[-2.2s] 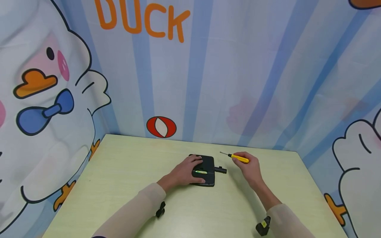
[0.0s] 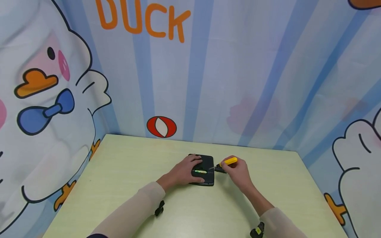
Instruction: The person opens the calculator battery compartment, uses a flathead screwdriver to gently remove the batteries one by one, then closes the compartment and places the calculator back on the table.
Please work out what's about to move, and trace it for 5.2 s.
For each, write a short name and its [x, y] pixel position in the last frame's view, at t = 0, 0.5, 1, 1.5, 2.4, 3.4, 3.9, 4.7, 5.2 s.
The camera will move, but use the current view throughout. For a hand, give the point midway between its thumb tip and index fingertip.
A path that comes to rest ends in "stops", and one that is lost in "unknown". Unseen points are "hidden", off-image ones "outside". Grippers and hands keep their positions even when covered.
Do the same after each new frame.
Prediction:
right hand: [219, 160] [216, 162] [212, 163] [211, 164] [219, 162] [213, 163] [216, 160] [217, 162] [213, 164]

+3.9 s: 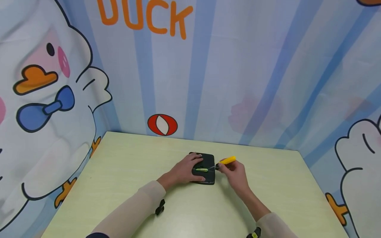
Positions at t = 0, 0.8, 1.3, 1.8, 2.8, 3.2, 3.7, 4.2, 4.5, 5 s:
yellow-handled screwdriver: [222, 163] [225, 163] [221, 162] [217, 164] [237, 155] [240, 156] [243, 155] [244, 156] [243, 159] [242, 165]
right hand: [217, 159] [218, 160] [214, 162] [215, 162] [230, 153] [233, 154] [236, 152] [237, 153] [238, 157] [238, 163]

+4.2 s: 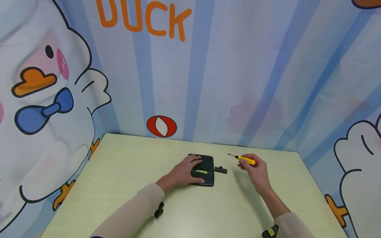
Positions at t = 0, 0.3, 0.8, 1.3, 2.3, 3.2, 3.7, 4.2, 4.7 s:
yellow-handled screwdriver: [242, 159] [241, 162] [241, 167] [238, 171] [235, 179] [235, 179] [235, 176] stops
right hand: [237, 155] [237, 158] [237, 165] [234, 169] [231, 174] [231, 173] [230, 168] [222, 169] [215, 168]

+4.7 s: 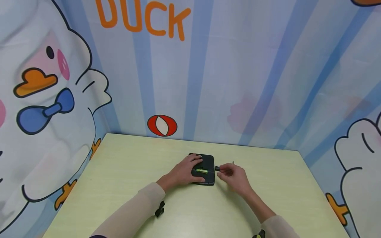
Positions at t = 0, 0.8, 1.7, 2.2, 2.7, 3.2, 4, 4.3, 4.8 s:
green battery: [202, 171] [202, 171] [202, 170] [202, 171] [204, 171] [207, 171] [214, 169] [219, 171] [222, 172]
right hand: [216, 167] [208, 167] [203, 168] [202, 169] [204, 169] [208, 170] [214, 168] [218, 169] [221, 172]

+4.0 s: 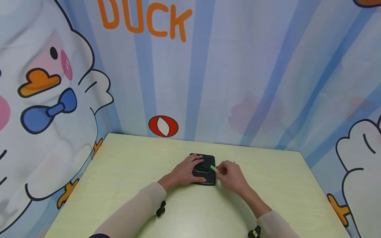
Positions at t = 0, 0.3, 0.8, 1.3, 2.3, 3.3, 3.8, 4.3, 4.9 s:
green battery: [215, 169] [220, 171] [223, 172] [223, 176] stops
right hand: [215, 168] [219, 169] [222, 172] [222, 174] [222, 175] [224, 168] [223, 167] [222, 164] [220, 165]

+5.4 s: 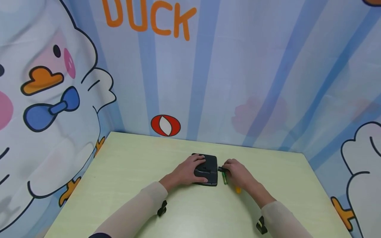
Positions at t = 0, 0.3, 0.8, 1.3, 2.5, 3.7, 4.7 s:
black battery cover: [223, 170] [224, 169] [224, 167] [221, 168] [209, 169] [204, 170] [203, 171]
right hand: [221, 167] [221, 167] [221, 165] [217, 165] [206, 167] [202, 166] [202, 167]

